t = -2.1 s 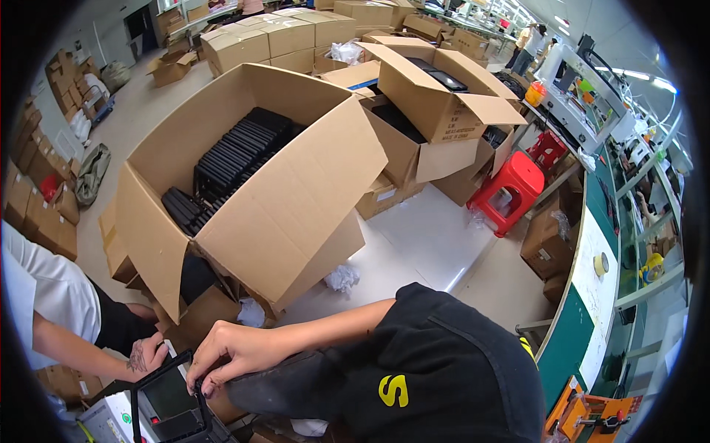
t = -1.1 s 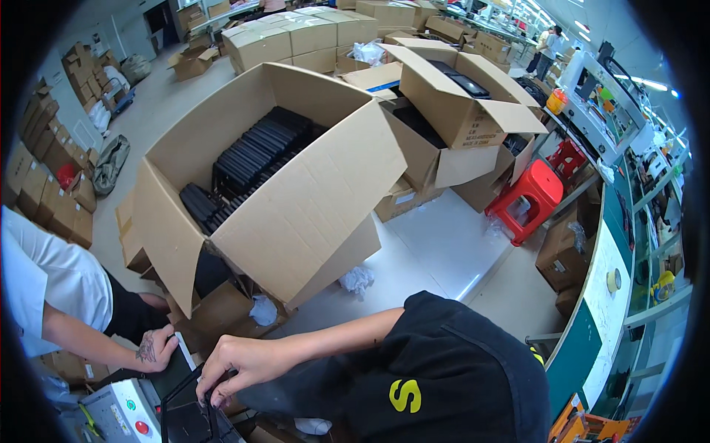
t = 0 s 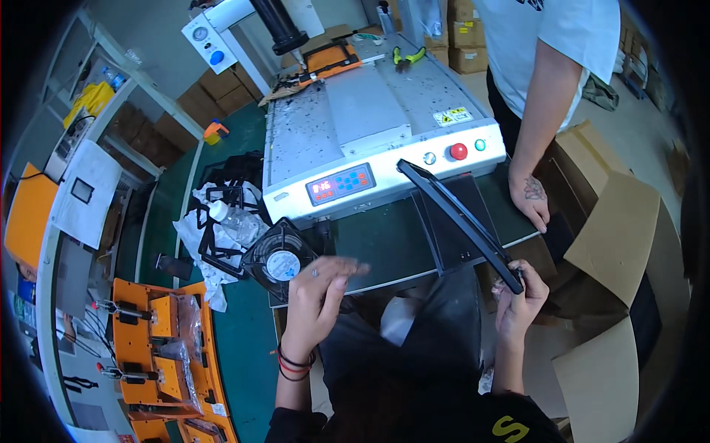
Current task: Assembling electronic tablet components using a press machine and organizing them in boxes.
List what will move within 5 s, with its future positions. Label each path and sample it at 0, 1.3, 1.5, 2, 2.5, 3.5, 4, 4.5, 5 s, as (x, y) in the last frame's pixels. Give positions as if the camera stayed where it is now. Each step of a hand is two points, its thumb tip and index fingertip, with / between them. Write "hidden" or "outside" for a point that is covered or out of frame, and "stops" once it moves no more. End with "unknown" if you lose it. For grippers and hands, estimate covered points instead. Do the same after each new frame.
black plastic tablet frame: (459, 225) (472, 228) (473, 226) (476, 226) (473, 228) (486, 221) (476, 226) (477, 220) (484, 215)
left hand: (347, 272)/(356, 267) (350, 227)/(366, 218) (351, 227)/(366, 218) unknown
right hand: (514, 276)/(512, 261) (520, 280)/(515, 261) (520, 281)/(515, 260) (522, 283)/(516, 262) (521, 283)/(513, 263) (528, 276)/(522, 256) (522, 274)/(516, 285) (522, 277)/(516, 257) (528, 273)/(522, 256)

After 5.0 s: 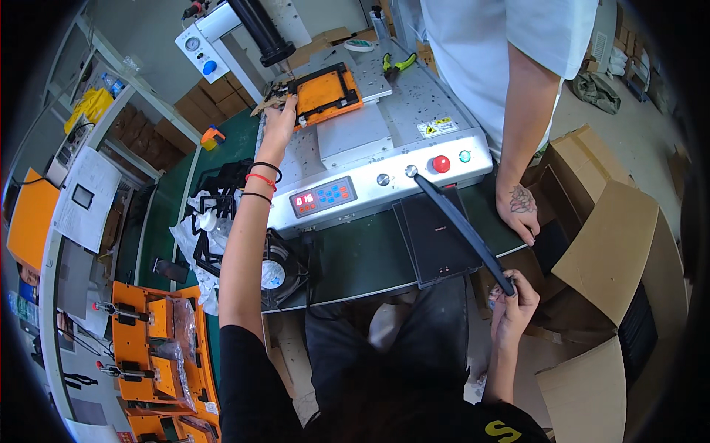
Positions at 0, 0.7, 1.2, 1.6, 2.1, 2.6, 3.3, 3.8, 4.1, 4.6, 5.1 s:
black plastic tablet frame: (465, 230) (455, 207) (329, 110) (324, 108) (320, 101) stops
black plastic tablet frame: (325, 93) (314, 91) (211, 306) (231, 290) (305, 269) (351, 315) (317, 276) (295, 282) (305, 294) (322, 292) (318, 292)
black tablet back panel: (439, 235) (439, 235) (439, 235) (439, 235) (439, 235) (439, 235) (439, 235) (457, 230) (334, 285) (331, 292) (322, 292)
left hand: (293, 95)/(274, 108) (348, 88)/(281, 79) (258, 359)/(180, 316) (272, 341)/(214, 292) (344, 331)/(275, 265) (319, 326)/(403, 322) (321, 285)/(336, 252) (262, 310)/(323, 251) (286, 319)/(336, 274) (294, 324)/(340, 278) (271, 327)/(321, 264)
right hand: (509, 289)/(506, 271) (495, 259)/(495, 246) (332, 132)/(333, 118) (324, 127)/(327, 118) (317, 304)/(311, 187) (423, 272)/(353, 204) (460, 199)/(465, 161) (465, 274)/(450, 251) (354, 333)/(339, 319) (342, 340)/(327, 327) (370, 319)/(374, 310)

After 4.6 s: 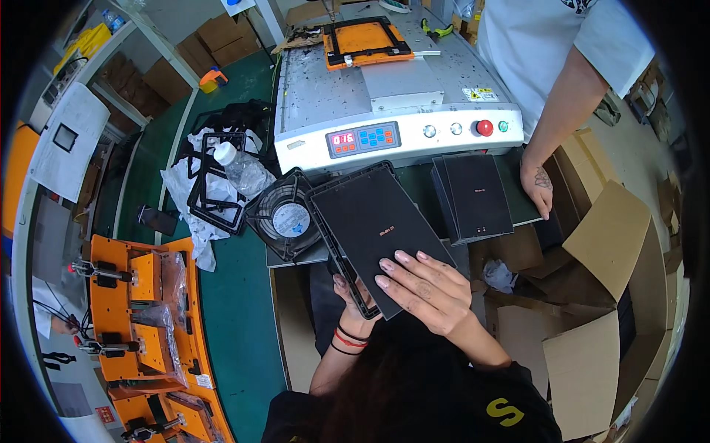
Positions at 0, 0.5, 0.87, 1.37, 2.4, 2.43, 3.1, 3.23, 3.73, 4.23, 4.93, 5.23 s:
black plastic tablet frame: (368, 238) (361, 239) (307, 257) (225, 350) (206, 269) (201, 269) (177, 286) (177, 285) hidden hidden hidden hidden
black tablet back panel: (383, 237) (362, 239) (308, 257) (224, 350) (205, 269) (201, 269) (177, 286) (177, 285) hidden hidden hidden hidden
red-handled toggle clamp lever: (72, 267) (72, 267) (72, 267) (72, 267) (72, 267) (72, 267) (72, 267) (72, 267) (69, 268) (74, 267) (99, 270) hidden
left hand: (328, 276)/(374, 227) (312, 278)/(362, 208) (297, 284)/(277, 261) (225, 373)/(223, 358) (200, 296)/(180, 290) (200, 294)/(179, 289) (196, 285)/(182, 282) (196, 282)/(181, 278) (212, 289)/(191, 281) (212, 296)/(198, 289) (238, 309)/(224, 296) (252, 305)/(244, 294)
right hand: (394, 292)/(381, 276) (412, 270)/(412, 263) (369, 256)/(369, 260) (278, 368)/(245, 358) (228, 274)/(223, 271) (224, 275)/(218, 272) (191, 277)/(189, 273) (191, 273)/(190, 271) (67, 263)/(63, 236) (55, 270)/(63, 242) (23, 235)/(33, 237) (100, 264)/(94, 232)

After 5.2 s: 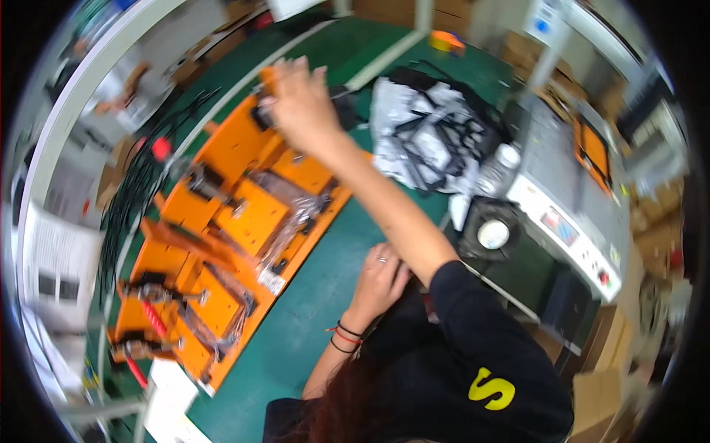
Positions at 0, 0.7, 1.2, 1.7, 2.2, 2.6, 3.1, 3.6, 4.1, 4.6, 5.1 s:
black plastic tablet frame: hidden hidden hidden hidden hidden (553, 427) (576, 427) (612, 402) (565, 347) (542, 295) (517, 265)
left hand: (399, 265)/(402, 252) (516, 283)/(521, 280) (536, 262)/(539, 252) (528, 258)/(529, 250) (526, 256)/(530, 246) (529, 256)/(534, 249) (529, 256)/(533, 250) (559, 338)/(570, 317) (543, 341)/(542, 343) (527, 285)/(535, 291) (521, 244)/(520, 246)
right hand: (257, 106)/(276, 72) (580, 332)/(583, 325) (571, 442)/outside (543, 431)/(546, 433) outside (550, 426)/(546, 438) (577, 436)/(576, 437) (615, 419)/(617, 415) (577, 361)/(590, 343) (515, 349)/(524, 332) (493, 302)/(502, 293)

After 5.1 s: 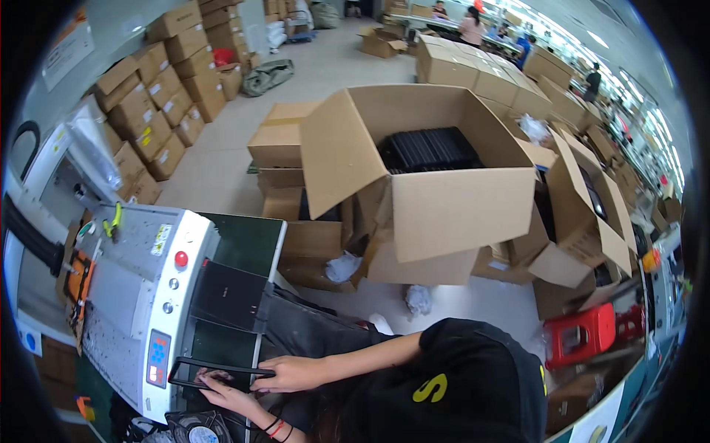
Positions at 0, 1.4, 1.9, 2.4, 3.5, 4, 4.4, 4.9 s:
black plastic tablet frame: (222, 375) (230, 387) (225, 375) (227, 372) (224, 372) (225, 373) (223, 383) (223, 380)
left hand: (200, 376)/(206, 368) (208, 400)/(215, 385) (211, 398)/(217, 382) (211, 393)/(215, 379) (209, 393)/(216, 379) (213, 393)/(218, 379) (208, 400)/(215, 384) (207, 399)/(212, 383)

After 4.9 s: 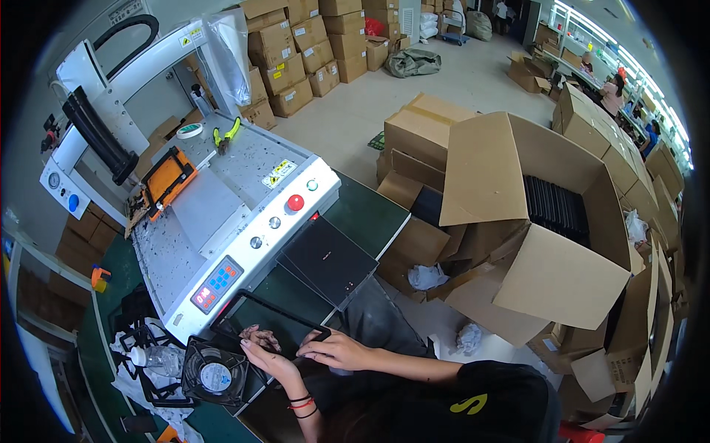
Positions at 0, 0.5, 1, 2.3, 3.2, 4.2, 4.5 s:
black plastic tablet frame: (169, 178) (169, 178) (169, 178) (169, 178) (169, 178) (124, 218) (167, 425)
black plastic tablet frame: (270, 330) (268, 327) (277, 318) (279, 314) (310, 290) (254, 199) (175, 206)
left hand: (242, 340)/(255, 328) (245, 344)/(258, 330) (253, 340)/(266, 327) (255, 341)/(265, 329) (192, 292)/(170, 290) (94, 198)/(84, 195) outside/(108, 421)
right hand: (309, 358)/(300, 353) (314, 354)/(303, 347) (322, 347)/(311, 343) (322, 348)/(311, 342) (341, 333)/(332, 332) (298, 260)/(290, 255) (187, 213)/(187, 210)

